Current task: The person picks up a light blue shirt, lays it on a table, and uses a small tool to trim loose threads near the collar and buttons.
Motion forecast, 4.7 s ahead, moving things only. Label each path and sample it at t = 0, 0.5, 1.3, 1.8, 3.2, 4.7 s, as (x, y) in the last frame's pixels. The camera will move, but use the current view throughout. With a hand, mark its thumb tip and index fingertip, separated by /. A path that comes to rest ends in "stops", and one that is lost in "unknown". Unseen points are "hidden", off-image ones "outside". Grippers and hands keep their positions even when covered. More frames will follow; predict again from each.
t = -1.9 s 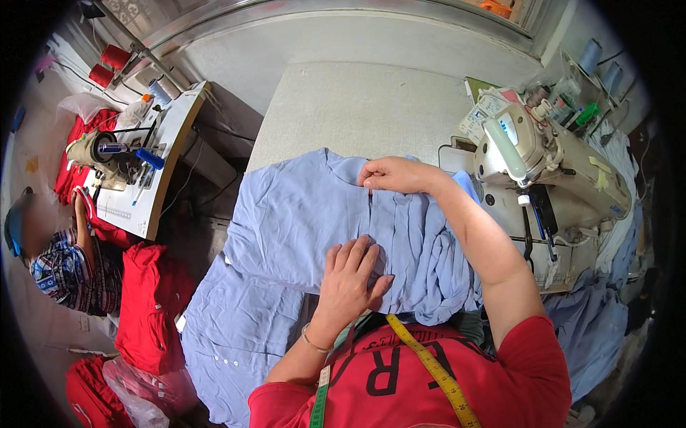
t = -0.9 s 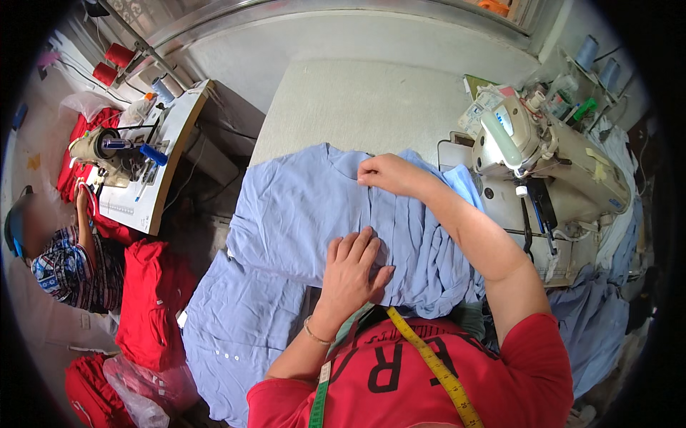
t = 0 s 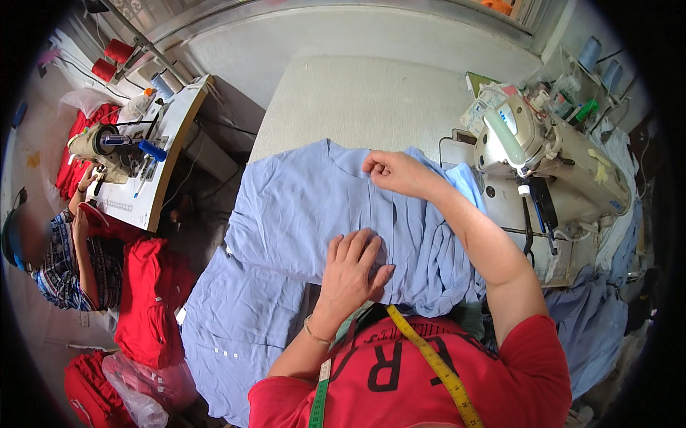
light blue shirt: (343, 217) (343, 218) (345, 217) (354, 216) (368, 222) (359, 221)
left hand: (388, 268)/(377, 240) (387, 268)/(376, 241) (388, 267)/(376, 243) (384, 196)/(381, 202) (388, 204)/(394, 210) (394, 212)/(396, 215)
right hand: (377, 176)/(369, 172) (372, 183)/(369, 177) (373, 180)/(369, 175) (387, 182)/(380, 176) (410, 193)/(403, 182) (407, 208)/(401, 192)

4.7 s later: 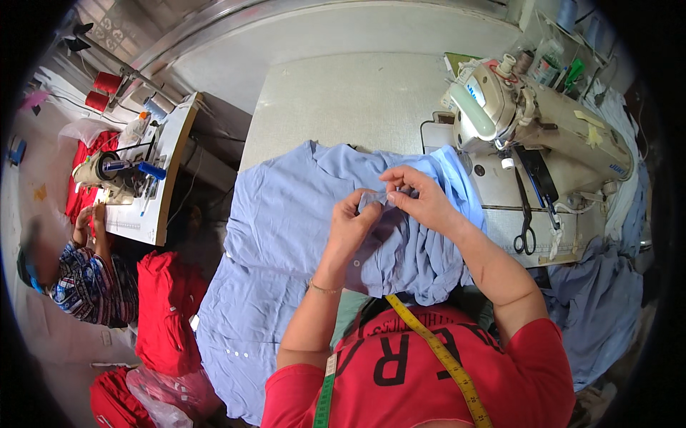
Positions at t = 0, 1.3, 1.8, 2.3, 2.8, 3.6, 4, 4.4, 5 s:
left hand: (379, 201)/(382, 204) (360, 263)/(359, 252) (360, 263)/(359, 251) (361, 263)/(359, 252) (377, 259)/(364, 236) (383, 254)/(370, 235) (361, 196)/(353, 189) (341, 191)/(350, 196) (343, 201)/(349, 198)
right hand: (391, 196)/(383, 181) (396, 183)/(390, 168) (374, 179)/(366, 168) (368, 185)/(365, 179) (367, 185)/(362, 183) (371, 180)/(362, 171) (374, 185)/(361, 172) (404, 182)/(387, 167) (408, 186)/(390, 169)

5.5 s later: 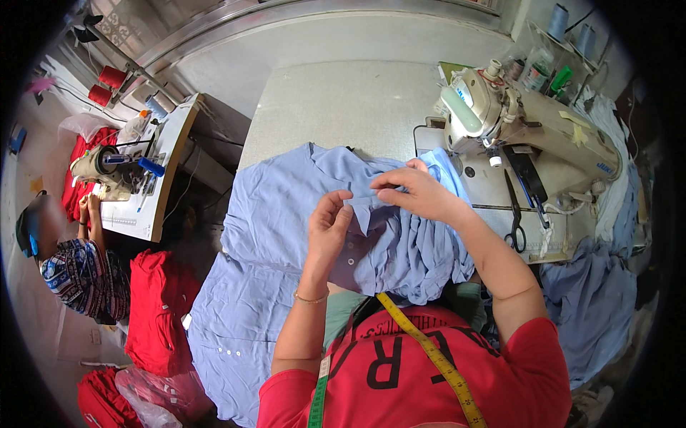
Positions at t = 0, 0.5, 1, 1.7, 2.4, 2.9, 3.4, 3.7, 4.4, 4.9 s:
light blue shirt: (348, 214) (341, 215) (336, 221) (340, 219) (331, 221) (332, 219) (341, 191) (336, 180) (333, 188) (332, 188)
left hand: (349, 207)/(350, 195) (359, 211)/(354, 197) (350, 206)/(345, 190) (377, 249)/(376, 236) (360, 248)/(359, 241) (354, 225)/(367, 224) (308, 108)/(310, 124) (385, 168)/(386, 169) (380, 189)/(385, 212) (374, 189)/(404, 201)
right hand: (381, 198)/(377, 191) (372, 213)/(373, 209) (377, 209)/(381, 206) (385, 218)/(389, 219) (368, 222)/(366, 197) (391, 253)/(375, 245) (351, 249)/(341, 199) (359, 250)/(354, 218) (418, 222)/(414, 214) (398, 237)/(398, 219)

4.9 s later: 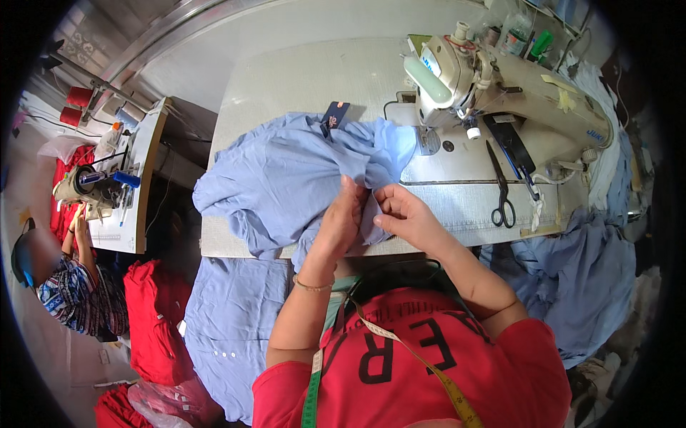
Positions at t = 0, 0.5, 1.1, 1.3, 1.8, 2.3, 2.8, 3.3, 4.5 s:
large black scissors: (502, 190) (502, 190) (502, 190) (502, 190) (502, 190) (502, 190) (502, 190) (502, 190) (448, 199)
left hand: (342, 175)/(378, 185) (381, 214)/(372, 196) (340, 180)/(343, 183) (337, 181)/(327, 172) (307, 168)/(304, 172) (320, 199)/(314, 186) (363, 207)/(360, 210) (362, 209)/(362, 214) (372, 209)/(378, 208)
right hand: (375, 224)/(373, 204) (397, 233)/(382, 203) (353, 217)/(353, 214) (361, 202)/(362, 196) (361, 200)/(363, 198) (380, 205)/(370, 195) (384, 202)/(377, 187) (432, 180)/(426, 162) (438, 207)/(434, 201)

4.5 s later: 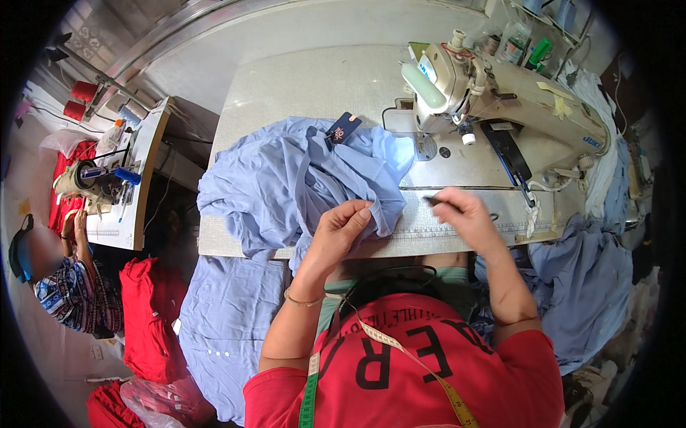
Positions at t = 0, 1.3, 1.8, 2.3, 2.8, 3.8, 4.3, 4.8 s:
light blue shirt: (300, 182) (312, 174) (303, 180) stops
large black scissors: (445, 203) (476, 185) stops
small thread snips on a white cord: (525, 193) (529, 191) (440, 219) (411, 212) (406, 205) (403, 207) (406, 202) (401, 208)
right hand: (434, 210)/(430, 205) (530, 204)/(532, 186) (456, 228)/(448, 213) (407, 223)/(407, 204) (406, 216)/(412, 202) (397, 217)/(404, 204) (401, 212)/(410, 196) (399, 218)/(408, 202)

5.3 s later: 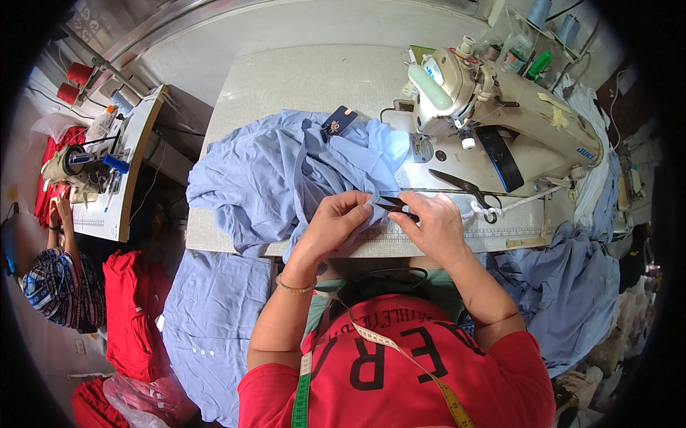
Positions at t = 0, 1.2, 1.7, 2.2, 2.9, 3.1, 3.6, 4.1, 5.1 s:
small thread snips on a white cord: (399, 207) hidden (406, 214) (398, 204) (394, 196) (392, 202) (392, 202) (409, 186) (410, 214)
left hand: (370, 207)/(376, 206) (370, 198)/(376, 203) (372, 208)/(378, 204) (370, 220)/(360, 175) (368, 219)/(363, 207) (372, 222)/(366, 208) (364, 222)/(364, 217) (341, 210)/(348, 206) (372, 241)/(379, 232)
right hand: (394, 217)/(404, 201) (378, 246)/(384, 232) (389, 221)/(392, 211) (386, 209)/(366, 177) (380, 205)/(363, 181) (380, 209)/(362, 182) (380, 210)/(363, 180) (389, 202)/(376, 177) (393, 218)/(391, 211)

